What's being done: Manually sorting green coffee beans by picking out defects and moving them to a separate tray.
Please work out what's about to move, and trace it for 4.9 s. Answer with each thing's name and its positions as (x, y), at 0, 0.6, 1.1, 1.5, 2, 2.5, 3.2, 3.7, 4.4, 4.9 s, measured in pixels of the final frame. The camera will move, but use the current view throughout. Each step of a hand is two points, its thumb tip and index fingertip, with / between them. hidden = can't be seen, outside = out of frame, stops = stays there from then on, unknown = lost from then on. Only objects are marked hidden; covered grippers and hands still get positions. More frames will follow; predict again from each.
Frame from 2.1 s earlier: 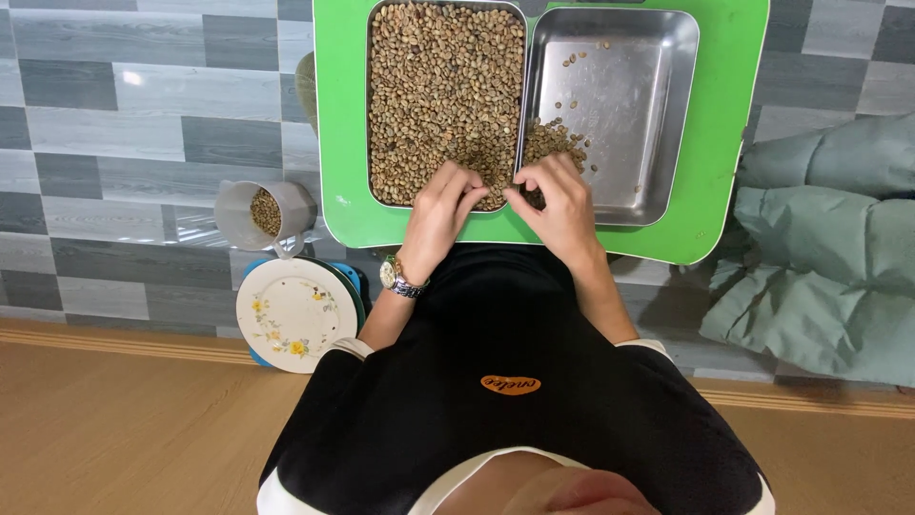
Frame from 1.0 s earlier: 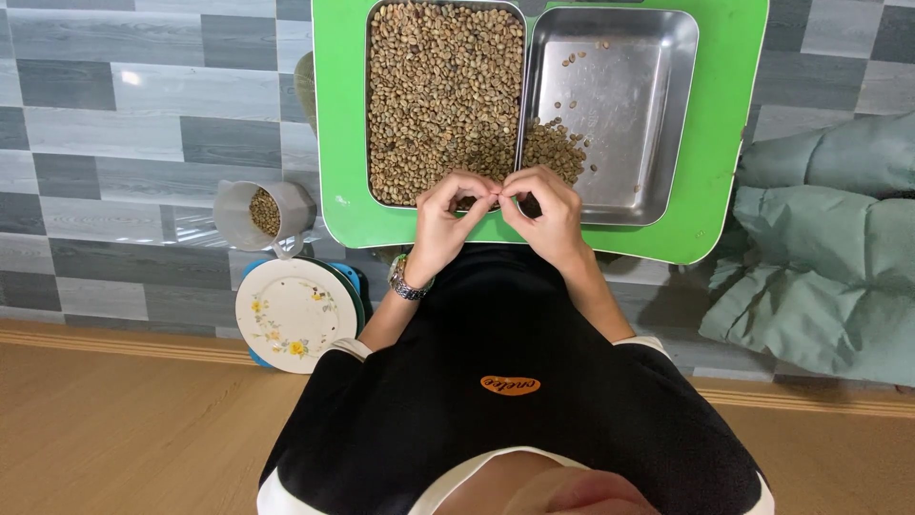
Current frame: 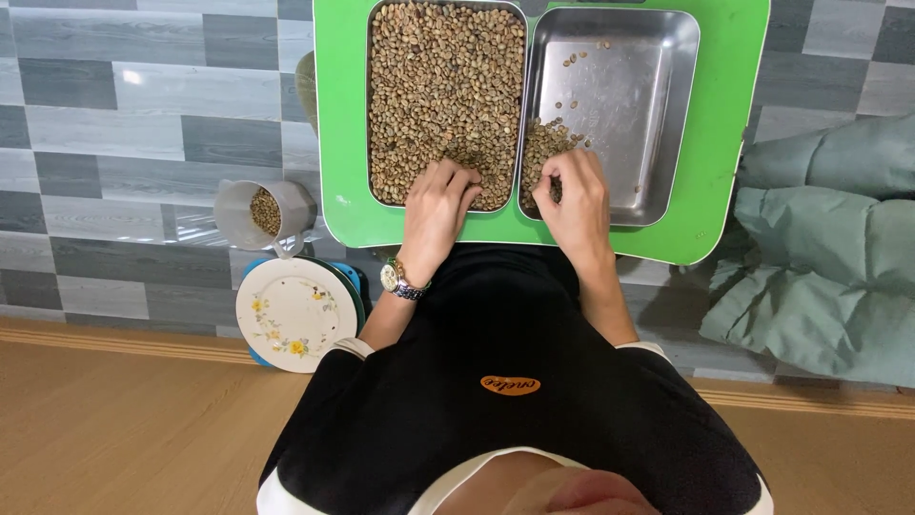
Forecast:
left hand: (482, 187)/(476, 182) (487, 190)/(479, 191) (496, 193)/(489, 192) (489, 189)/(486, 184) (485, 192)/(476, 179) (485, 190)/(476, 189) (494, 191)/(485, 192) (494, 195)/(487, 194) (499, 199)/(486, 202) (487, 190)/(485, 189)
right hand: (549, 176)/(548, 175) (508, 188)/(514, 187) (497, 188)/(500, 191) (510, 185)/(510, 189) (551, 172)/(550, 173) (514, 186)/(515, 186) (496, 190)/(495, 187) (497, 191)/(498, 191) (500, 192)/(501, 191) (595, 180)/(600, 175)

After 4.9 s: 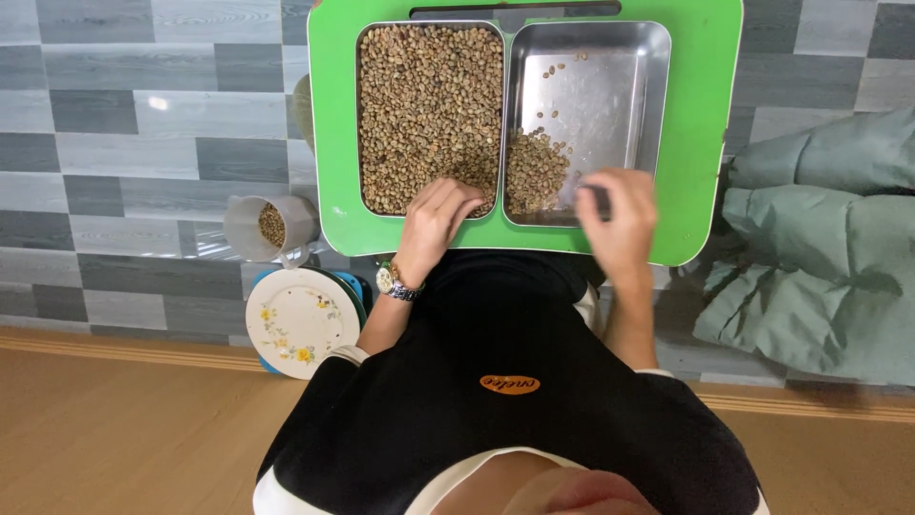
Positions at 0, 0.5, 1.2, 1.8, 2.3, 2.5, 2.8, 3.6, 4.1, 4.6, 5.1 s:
green lap table: (515, 124) (518, 125) (515, 122) (511, 132) (517, 138) (512, 143) (514, 142) (513, 125) (521, 117) (526, 118) (507, 118)
left hand: (482, 198)/(480, 197) (471, 193)/(467, 189) (468, 193)/(463, 188) (461, 192)/(459, 190) (451, 195)/(451, 195) (448, 198)/(447, 197) (449, 195)/(448, 192) (456, 193)/(454, 190) (466, 198)/(466, 193) (471, 195)/(465, 191) (489, 193)/(490, 186)
right hand: (588, 185)/(592, 180) (678, 184)/(711, 166) (669, 182)/(698, 163) (665, 182)/(697, 167) (676, 186)/(723, 161) (673, 187)/(719, 164) (670, 185)/(717, 162) (671, 182)/(718, 161) (676, 175)/(722, 156) (684, 179)/(732, 160) (502, 190)/(504, 177)

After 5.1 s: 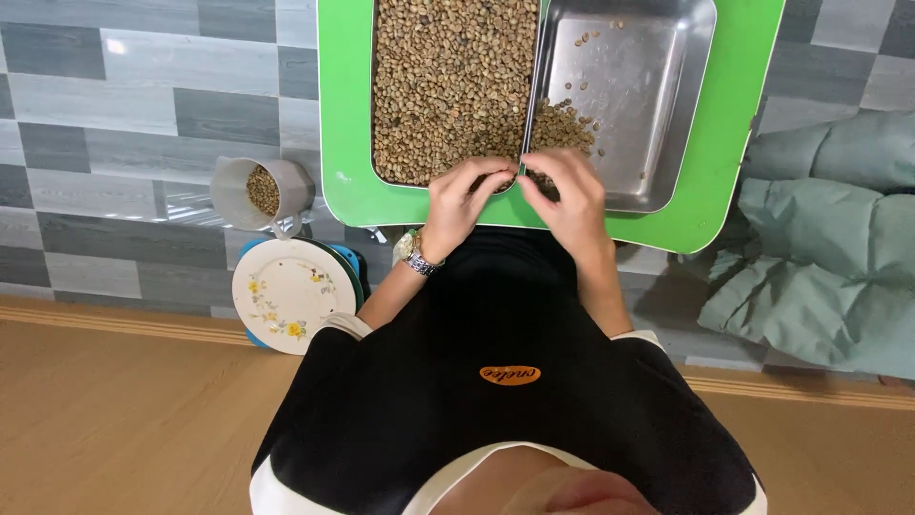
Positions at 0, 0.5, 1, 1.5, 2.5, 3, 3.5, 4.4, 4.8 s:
left hand: (509, 172)/(511, 165) (503, 167)/(509, 159) (469, 178)/(452, 154) (472, 174)/(461, 166) (507, 175)/(501, 174) (502, 176)/(495, 172) (480, 185)/(468, 172) (473, 176)/(467, 167) (461, 180)/(454, 170)
right hand: (521, 171)/(525, 157) (510, 165)/(508, 162) (565, 152)/(567, 153) (563, 155)/(567, 157) (505, 174)/(507, 165) (519, 165)/(516, 169) (558, 160)/(557, 162) (542, 167)/(547, 164) (540, 167)/(545, 164)

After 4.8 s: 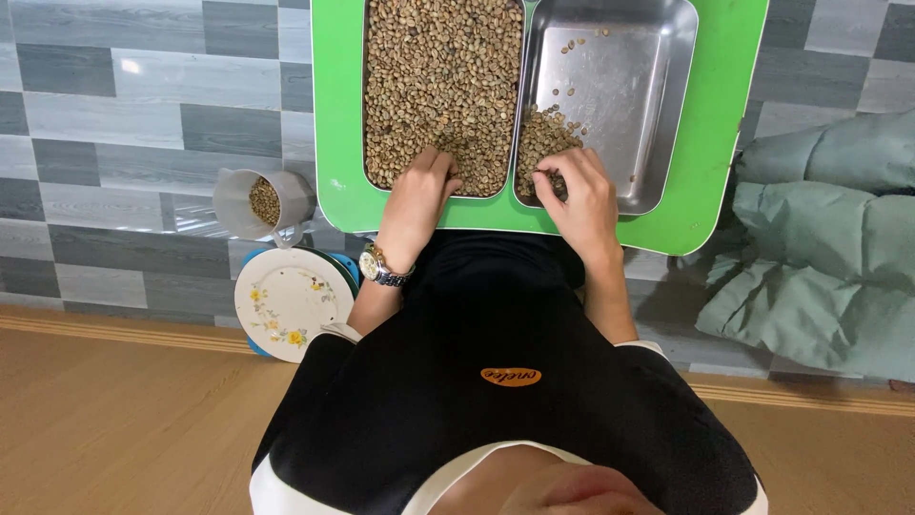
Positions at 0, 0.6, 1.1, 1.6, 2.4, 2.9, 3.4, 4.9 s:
left hand: (460, 186)/(453, 176) (469, 179)/(465, 177) (503, 195)/(503, 192) (504, 194)/(508, 191) (465, 187)/(453, 176) (463, 186)/(454, 180) (469, 183)/(467, 182) (466, 198)/(466, 195)
right hand: (537, 172)/(542, 169) (537, 172)/(540, 171) (508, 194)/(509, 189) (512, 187)/(510, 187) (567, 174)/(572, 175) (558, 172)/(562, 173) (530, 176)/(535, 178) (528, 178)/(533, 181)

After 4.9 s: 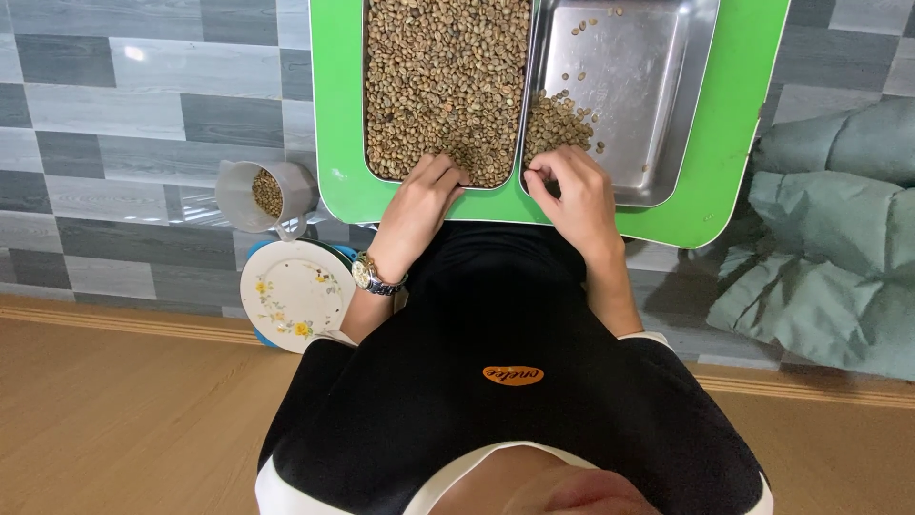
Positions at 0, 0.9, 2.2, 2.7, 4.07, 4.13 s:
left hand: (466, 190)/(467, 187) (464, 188)/(463, 183) (485, 182)/(473, 169) (482, 179)/(471, 173) stops
right hand: (531, 169)/(536, 172) (530, 169)/(536, 173) (542, 169)/(539, 172) (559, 162)/(558, 166) (544, 164)/(542, 168) (534, 167)/(534, 169)

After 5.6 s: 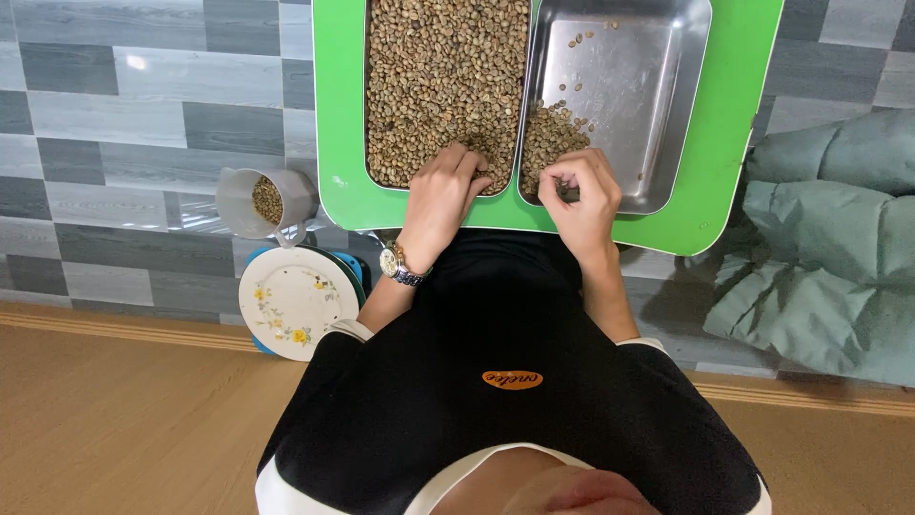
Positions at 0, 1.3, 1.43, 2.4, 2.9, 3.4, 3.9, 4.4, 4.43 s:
left hand: (492, 180)/(481, 171) (509, 187)/(505, 181) (499, 176)/(493, 162) (484, 162)/(479, 161) (501, 179)/(500, 177) (504, 185)/(504, 188) (510, 181)/(497, 190) (502, 181)/(496, 162) (502, 180)/(497, 162)
right hand: (548, 166)/(549, 173) (514, 179)/(510, 181) (517, 180)/(519, 180) (557, 164)/(555, 161) (519, 179)/(523, 171) (507, 183)/(508, 182) (510, 183)/(511, 187) (552, 164)/(547, 159) (553, 163)/(547, 159)

